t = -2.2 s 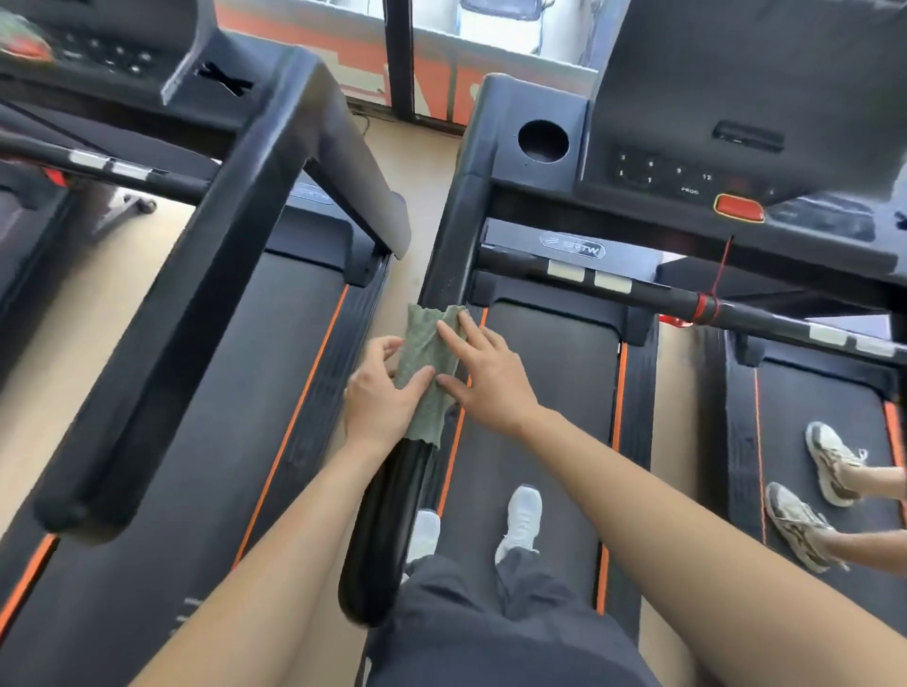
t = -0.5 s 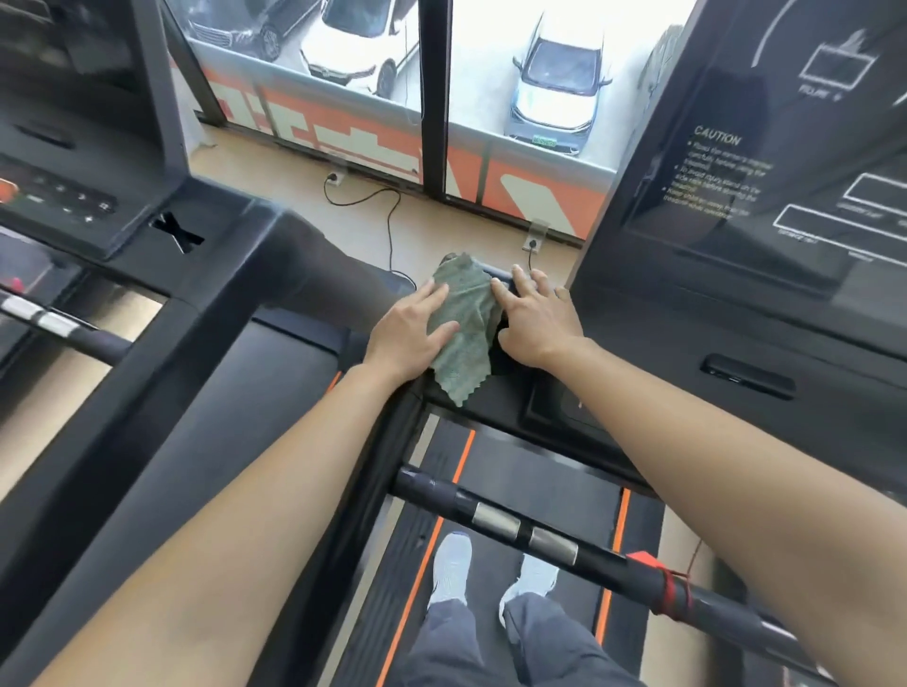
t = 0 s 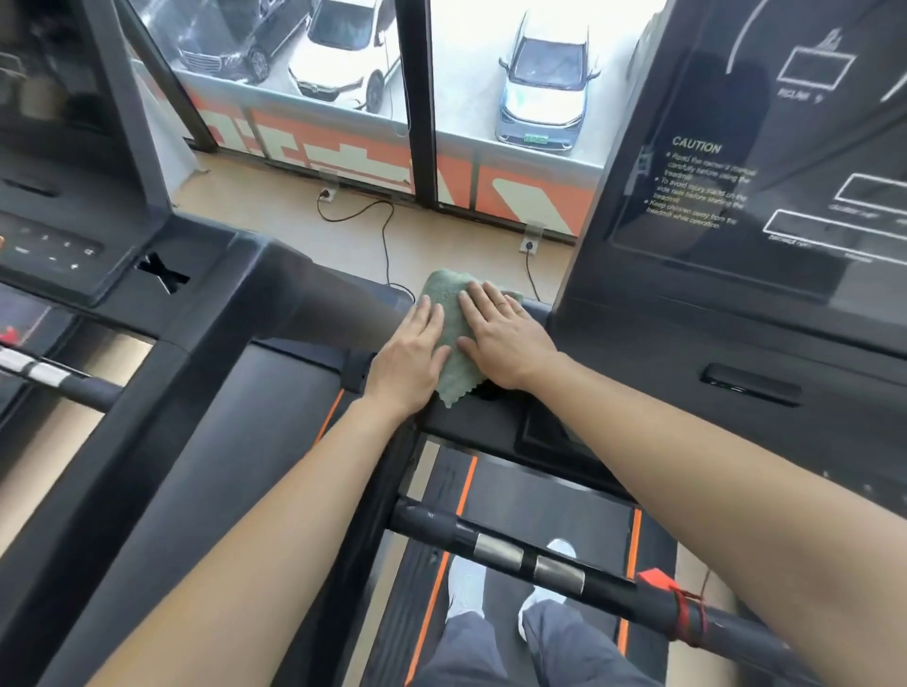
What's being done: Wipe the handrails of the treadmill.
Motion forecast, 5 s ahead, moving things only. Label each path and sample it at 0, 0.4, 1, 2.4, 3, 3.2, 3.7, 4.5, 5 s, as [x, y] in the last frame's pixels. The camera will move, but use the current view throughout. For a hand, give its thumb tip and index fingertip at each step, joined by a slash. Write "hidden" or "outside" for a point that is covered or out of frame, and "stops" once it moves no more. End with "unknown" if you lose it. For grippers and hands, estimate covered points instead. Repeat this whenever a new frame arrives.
green cleaning cloth: [453, 329] [479, 323] [474, 379] [449, 299] [433, 381] [451, 392] [441, 333] [501, 349] [462, 376]
left hand: [445, 344]/[435, 301] [468, 332]/[476, 299] [444, 422]/[460, 398] [403, 440]/[371, 405] [392, 409]/[398, 377] [427, 422]/[432, 390] [432, 337]/[422, 300] [477, 371]/[494, 354] [422, 407]/[426, 364]
right hand: [460, 334]/[468, 288] [497, 335]/[500, 294] [506, 442]/[496, 396] [450, 310]/[451, 276] [439, 452]/[420, 408] [466, 469]/[448, 432] [450, 355]/[452, 318] [519, 416]/[516, 389] [464, 443]/[460, 385]

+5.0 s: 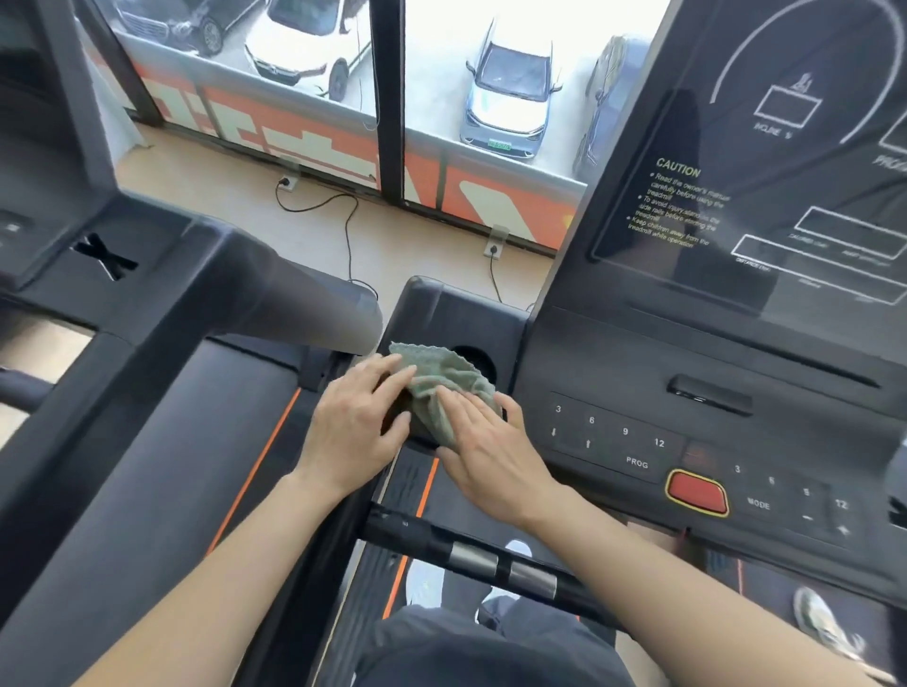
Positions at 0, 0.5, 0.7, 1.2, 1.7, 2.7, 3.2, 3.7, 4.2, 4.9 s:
green cleaning cloth: [442, 381] [441, 353] [445, 375] [471, 364] [468, 391] [459, 283] [426, 397] [413, 328] [398, 343] [390, 397]
left hand: [400, 412]/[405, 368] [397, 427]/[377, 373] [399, 430]/[379, 375] [398, 430]/[379, 377] [397, 431]/[379, 378] [380, 433]/[369, 388] [377, 426]/[395, 405] [396, 347]/[396, 318] [381, 355]/[353, 380] [351, 410]/[348, 403]
right hand: [443, 450]/[440, 390] [410, 398]/[426, 345] [428, 432]/[433, 387] [439, 395]/[453, 360] [440, 447]/[450, 399] [450, 324]/[435, 283] [441, 444]/[413, 415] [423, 363]/[413, 328] [438, 349]/[430, 346] [414, 411]/[426, 412]

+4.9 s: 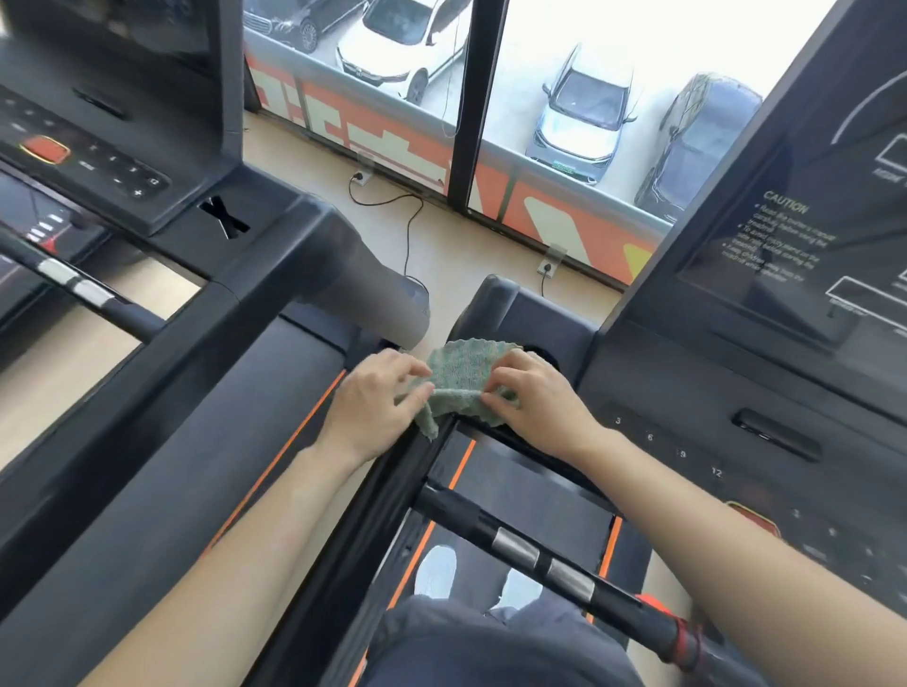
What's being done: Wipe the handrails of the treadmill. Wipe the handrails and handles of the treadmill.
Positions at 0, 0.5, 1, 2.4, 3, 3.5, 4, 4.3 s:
green cleaning cloth: [462, 380] [453, 380] [448, 408] outside outside outside outside [285, 679]
left hand: [427, 385]/[424, 378] [430, 415]/[423, 373] [438, 428]/[402, 380] outside outside outside outside outside/[242, 681]
right hand: [482, 396]/[492, 400] [480, 396]/[467, 365] [467, 424]/[442, 364] outside outside outside outside [308, 662]/[294, 619]

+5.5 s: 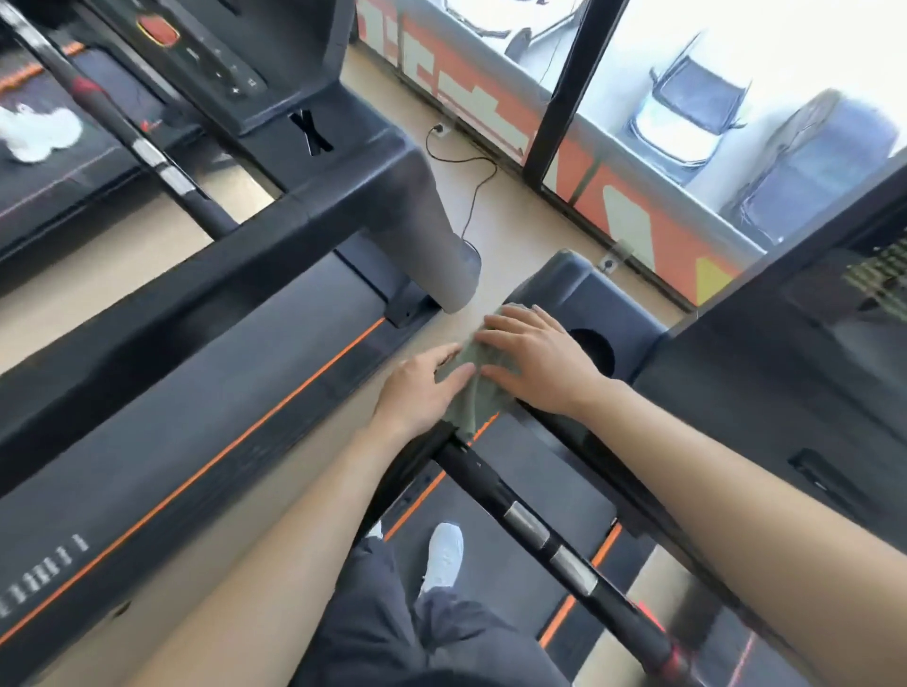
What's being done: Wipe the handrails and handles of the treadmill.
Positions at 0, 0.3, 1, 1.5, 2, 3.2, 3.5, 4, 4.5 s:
green cleaning cloth: [476, 380] [478, 372] [442, 397] [380, 474] [296, 568] outside outside [190, 685] outside
left hand: [470, 368]/[462, 344] [468, 356]/[469, 353] [429, 390]/[439, 387] [360, 476]/[371, 471] [273, 579]/[294, 555] outside outside outside outside
right hand: [482, 367]/[477, 337] [465, 335]/[478, 336] [424, 377]/[439, 380] [360, 459]/[385, 454] [269, 555]/[301, 528] outside outside outside/[224, 672] outside

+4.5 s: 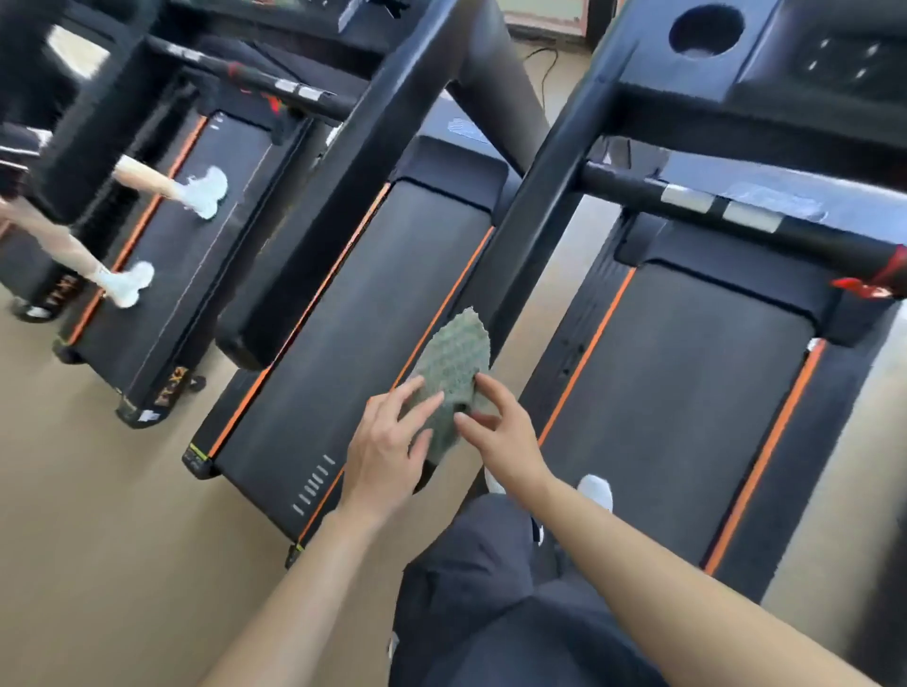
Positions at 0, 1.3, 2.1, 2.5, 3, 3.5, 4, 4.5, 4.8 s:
green cleaning cloth: [451, 374] [466, 372] [530, 251] [556, 197] [572, 177] [581, 157] [553, 193] [591, 135] [666, 13]
left hand: [424, 432]/[437, 393] [444, 407]/[459, 367] [513, 273]/[527, 226] [546, 217]/[553, 166] [568, 177]/[582, 130] [577, 154]/[594, 128] [544, 167]/[538, 139] [575, 101]/[583, 91] outside
right hand: [457, 418]/[473, 377] [465, 392]/[486, 365] [531, 251]/[549, 243] [556, 195]/[575, 197] [562, 204]/[576, 197] [571, 206]/[569, 199] [570, 197]/[585, 177] [628, 113]/[641, 105] outside

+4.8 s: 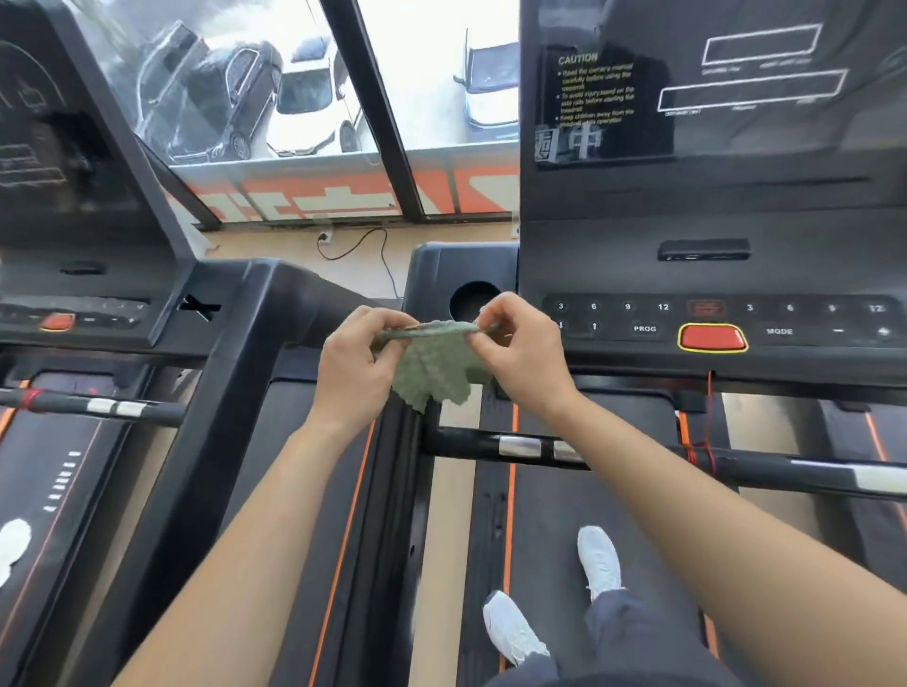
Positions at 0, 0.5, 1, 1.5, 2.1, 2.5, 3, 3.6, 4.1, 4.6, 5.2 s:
green cleaning cloth: [435, 360] [473, 456] [466, 439] [481, 448] [481, 448] [491, 450] [479, 447] [488, 446] [492, 452] [529, 457] [474, 444]
left hand: [398, 343]/[417, 332] [440, 512]/[450, 491] [444, 464]/[453, 415] [445, 463]/[452, 426] [473, 485]/[470, 477] [456, 457]/[457, 459] [438, 458]/[447, 457] [430, 434]/[445, 432] [439, 437]/[456, 439] [487, 461]/[494, 457] [428, 450]/[440, 452]
right hand: [475, 335]/[485, 335] [503, 514]/[495, 498] [470, 456]/[475, 412] [529, 489]/[530, 454] [494, 439]/[491, 423] [458, 426]/[460, 433] [435, 413]/[441, 415] [428, 430]/[442, 441] [472, 448]/[451, 427] [516, 441]/[504, 429] [443, 425]/[426, 407]

